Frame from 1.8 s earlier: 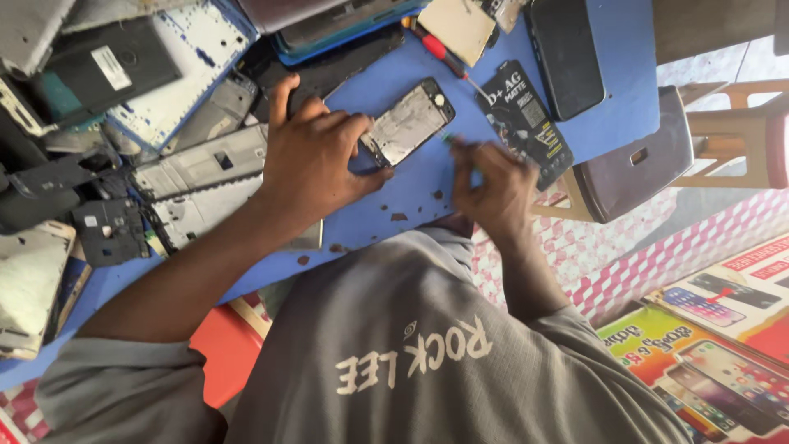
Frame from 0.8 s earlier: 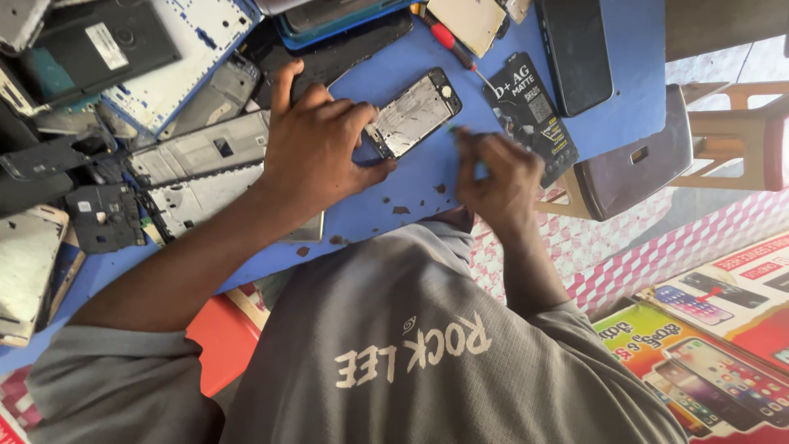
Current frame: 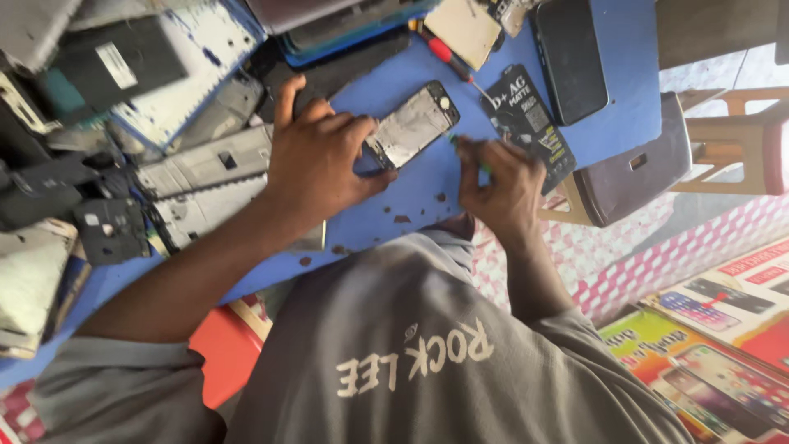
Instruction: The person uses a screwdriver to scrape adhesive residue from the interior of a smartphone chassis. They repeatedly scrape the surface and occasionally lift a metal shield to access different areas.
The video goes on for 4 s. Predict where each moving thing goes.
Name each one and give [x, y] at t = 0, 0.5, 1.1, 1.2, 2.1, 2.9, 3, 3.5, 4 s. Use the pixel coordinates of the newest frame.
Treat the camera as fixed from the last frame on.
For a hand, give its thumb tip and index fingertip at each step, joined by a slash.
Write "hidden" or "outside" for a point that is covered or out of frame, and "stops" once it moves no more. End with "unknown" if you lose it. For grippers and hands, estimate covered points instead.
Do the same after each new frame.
green-handled screwdriver: [457, 142] [444, 152] [452, 139] [433, 155] [421, 158] [439, 145] [413, 165] [426, 157] [415, 153]
right hand: [461, 160]/[449, 156] [458, 155]/[451, 147] [459, 150]/[450, 145] [457, 154]/[449, 155] [447, 155]/[439, 152] [445, 160]/[435, 152] [438, 165]/[428, 161] [429, 156]/[424, 151] [435, 152]/[426, 143]

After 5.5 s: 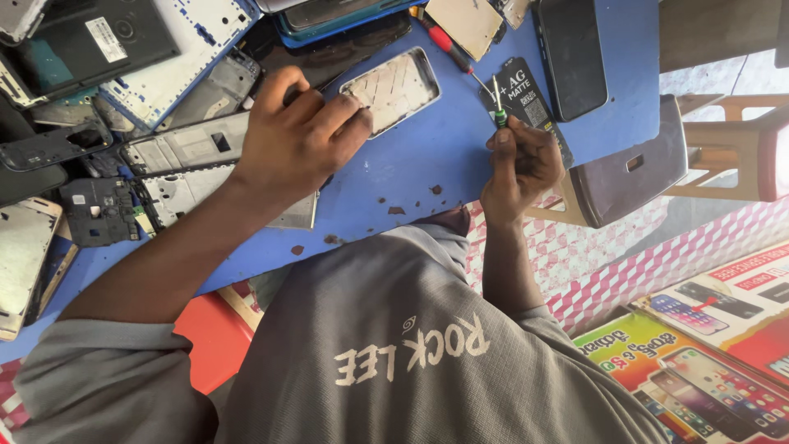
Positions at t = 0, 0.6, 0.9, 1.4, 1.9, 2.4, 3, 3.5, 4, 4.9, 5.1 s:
open smartphone chassis: [390, 94] [428, 81] [421, 142] [412, 145] stops
green-handled screwdriver: [501, 117] [509, 115] [509, 106] [458, 32] [452, 47] [454, 38] [460, 52] [455, 43] [441, 59] [465, 56] [473, 45]
left hand: [354, 112]/[355, 116] [373, 123]/[354, 110] [394, 163]/[385, 135] [386, 149]/[381, 125] [380, 24]/outside [379, 17]/outside [382, 16]/[384, 3] stops
right hand: [507, 130]/[511, 125] [515, 128]/[522, 120] [505, 115]/[521, 97] [461, 34]/[460, 12] [457, 50]/[454, 35] [471, 35]/[458, 17] [470, 49]/[461, 32] [456, 47]/[455, 29] [454, 70]/[445, 63] [474, 65]/[463, 58] [477, 51]/[479, 28]

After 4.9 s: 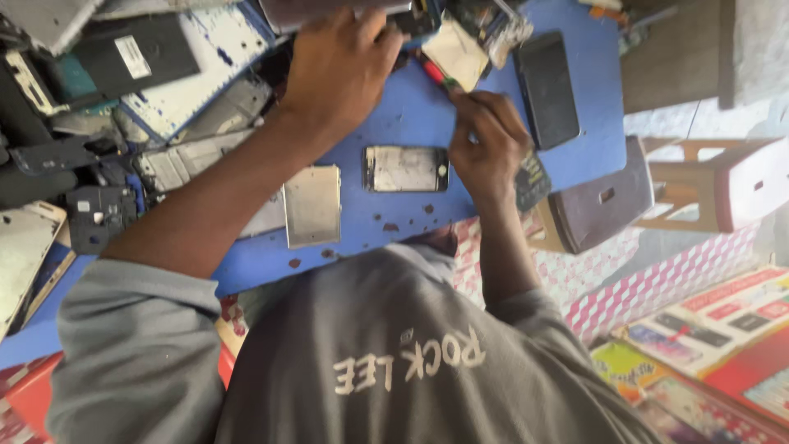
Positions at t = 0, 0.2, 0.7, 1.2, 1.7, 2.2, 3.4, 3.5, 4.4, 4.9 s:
green-handled screwdriver: [456, 94] [463, 84] [452, 82] [456, 83] [453, 80] [449, 87] [437, 89] [431, 90] [428, 91] [415, 90]
left hand: [383, 60]/[384, 51] [381, 57]/[386, 46] [378, 62]/[382, 45] [381, 56]/[385, 43] [380, 59]/[383, 46] [381, 52]/[378, 47] [392, 44]/[384, 45] [390, 42]/[384, 44] [378, 47]/[375, 51] [379, 47]/[378, 48]
right hand: [464, 102]/[455, 95] [467, 90]/[469, 70] [458, 87]/[461, 73] [464, 91]/[467, 76] [455, 91]/[460, 77] [451, 93]/[452, 77] [439, 100]/[435, 86] [435, 100]/[435, 85] [429, 97]/[431, 79] [433, 103]/[419, 90]

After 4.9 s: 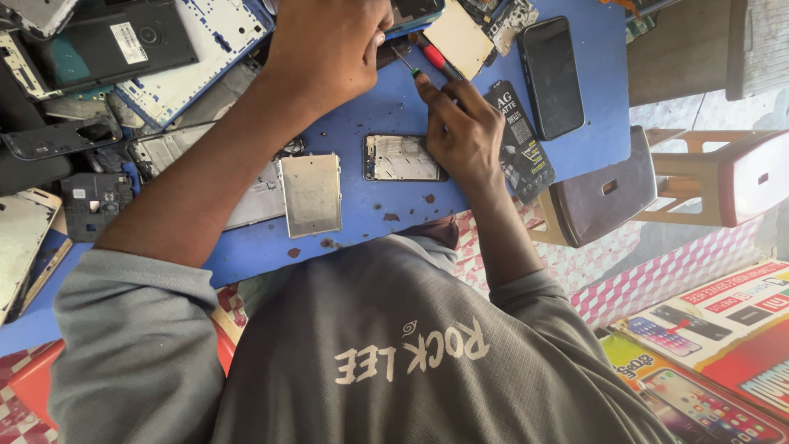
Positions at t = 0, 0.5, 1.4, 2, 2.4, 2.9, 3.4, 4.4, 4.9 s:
open smartphone chassis: [406, 158] [406, 158] [406, 158] [403, 161] [376, 153] [377, 153] [382, 152] [389, 156] [392, 165]
green-handled screwdriver: [419, 76] [451, 67] [483, 71] [477, 164] [463, 177] [436, 162] [440, 147] [455, 175] [434, 167]
rectangular metal shield plate: [311, 194] [311, 194] [243, 137] stops
left hand: [382, 30]/[381, 31] [385, 27]/[374, 17] [276, 211]/[295, 188] [373, 202]/[375, 136] [390, 224]/[377, 130] [371, 217]/[409, 123] [366, 217]/[412, 105] [379, 215]/[400, 118] [376, 229]/[410, 111]
right hand: [437, 90]/[423, 76] [450, 78]/[457, 60] [480, 82]/[497, 63] [483, 167]/[484, 152] [462, 184]/[469, 166] [444, 169]/[441, 152] [445, 153]/[438, 137] [459, 180]/[461, 164] [440, 175]/[436, 157]

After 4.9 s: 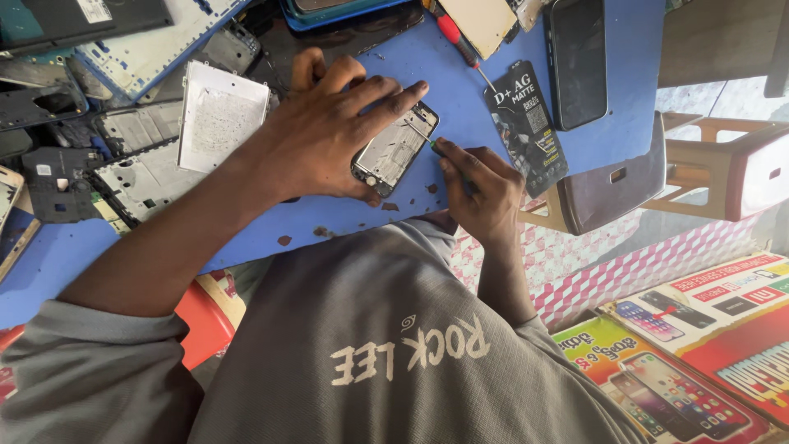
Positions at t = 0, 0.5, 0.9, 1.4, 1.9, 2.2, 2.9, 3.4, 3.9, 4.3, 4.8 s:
green-handled screwdriver: [440, 148] [440, 151] [439, 151] [435, 152] [430, 154] [436, 150] [425, 159] [425, 159] [423, 156] [425, 152] [430, 139]
left hand: [375, 211]/[419, 87] [385, 213]/[405, 100] [382, 213]/[407, 96] [378, 209]/[402, 84] [376, 203]/[401, 80] stops
right hand: [446, 157]/[443, 138] [453, 160]/[440, 144] [451, 158]/[438, 147] [451, 161]/[436, 148] [448, 158]/[436, 145] [445, 157]/[433, 145] [444, 163]/[430, 154] [444, 165]/[430, 158] [442, 167]/[429, 162] [441, 163]/[428, 152] [443, 152]/[433, 140]

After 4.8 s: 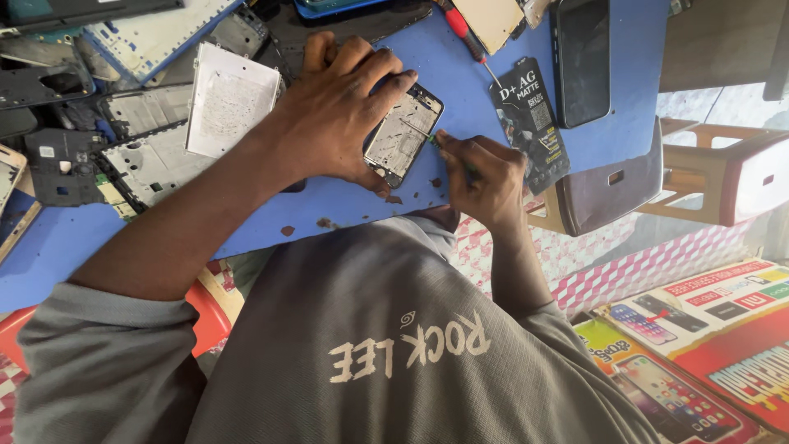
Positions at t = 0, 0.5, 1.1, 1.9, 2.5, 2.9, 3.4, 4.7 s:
green-handled screwdriver: [435, 139] [425, 153] [435, 143] [431, 139] [428, 142] [430, 141] [423, 149] [420, 156]

